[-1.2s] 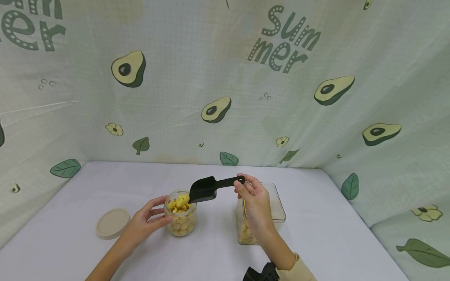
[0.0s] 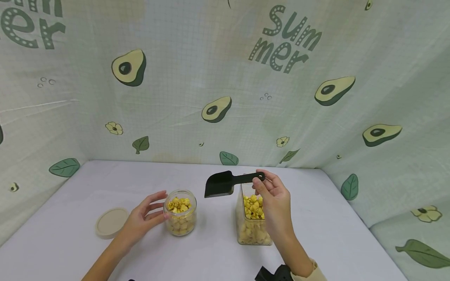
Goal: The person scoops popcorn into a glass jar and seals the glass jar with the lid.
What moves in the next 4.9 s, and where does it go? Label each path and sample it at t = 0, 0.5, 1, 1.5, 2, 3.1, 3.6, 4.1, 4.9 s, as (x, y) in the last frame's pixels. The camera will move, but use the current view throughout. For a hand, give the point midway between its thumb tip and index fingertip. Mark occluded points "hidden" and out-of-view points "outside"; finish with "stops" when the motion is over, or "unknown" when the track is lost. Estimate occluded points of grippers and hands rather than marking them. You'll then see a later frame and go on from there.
black plastic scoop: (230, 182) (246, 181) (264, 182) (277, 184) (279, 187) (268, 198) stops
left hand: (166, 205) (171, 198) (200, 199) (226, 205) (239, 207) (247, 211) stops
right hand: (257, 176) (277, 177) (294, 176) (301, 178) (293, 179) (269, 188) (280, 188) (284, 192) (286, 192)

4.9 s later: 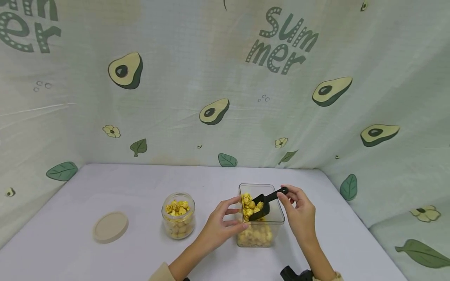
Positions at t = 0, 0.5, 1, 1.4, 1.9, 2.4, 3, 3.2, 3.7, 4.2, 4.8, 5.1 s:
black plastic scoop: (266, 202) (263, 207) (261, 204) (262, 202) (264, 199) (265, 198) (271, 196) (273, 195) (277, 193) (275, 189) (262, 185) (255, 184)
left hand: (246, 213) (245, 213) (246, 214) (245, 214) (245, 213) (245, 213) (246, 213) (246, 213) (245, 214) (237, 213) (212, 206) (197, 204)
right hand: (284, 194) (277, 197) (278, 195) (283, 194) (287, 192) (290, 192) (297, 194) (299, 194) (302, 192) (301, 189) (290, 185) (282, 184)

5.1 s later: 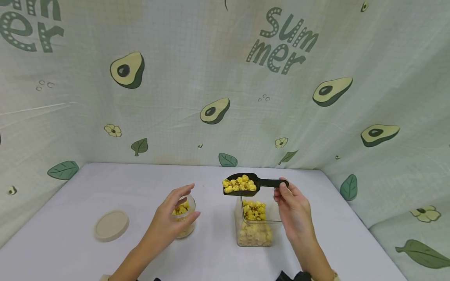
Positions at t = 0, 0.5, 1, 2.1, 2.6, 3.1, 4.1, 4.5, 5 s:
black plastic scoop: (255, 183) (241, 182) (225, 182) (210, 187) (207, 188) (208, 186) (200, 190) (206, 187) (205, 185)
left hand: (197, 203) (175, 201) (169, 204) (170, 211) stops
right hand: (282, 183) (268, 181) (251, 180) (233, 180) (228, 181) (228, 178) (216, 182) stops

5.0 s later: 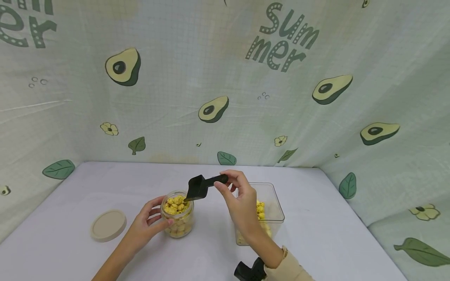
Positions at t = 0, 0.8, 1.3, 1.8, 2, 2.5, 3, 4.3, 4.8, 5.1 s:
black plastic scoop: (203, 185) (257, 185) (276, 196) (273, 205) (265, 207) (264, 208) stops
right hand: (218, 181) (285, 180) (303, 190) (291, 197) (283, 202) (286, 201) (277, 193) (186, 209) (181, 210) (181, 209)

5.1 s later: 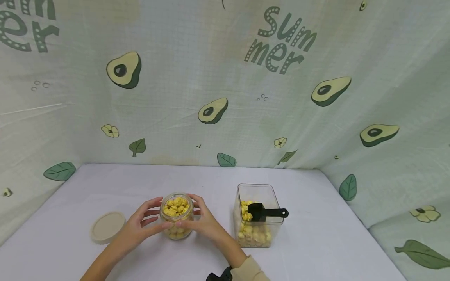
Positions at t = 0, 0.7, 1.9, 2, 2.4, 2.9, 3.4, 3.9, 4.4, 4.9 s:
round beige jar lid: (108, 226) (108, 226) (109, 226) (109, 226) (114, 227) (126, 217) (145, 200) (165, 201) (175, 202) (176, 203)
left hand: (164, 213) (114, 215) (100, 229) (101, 229) (106, 230) (123, 220) (142, 202) (162, 203) (172, 204) (174, 205)

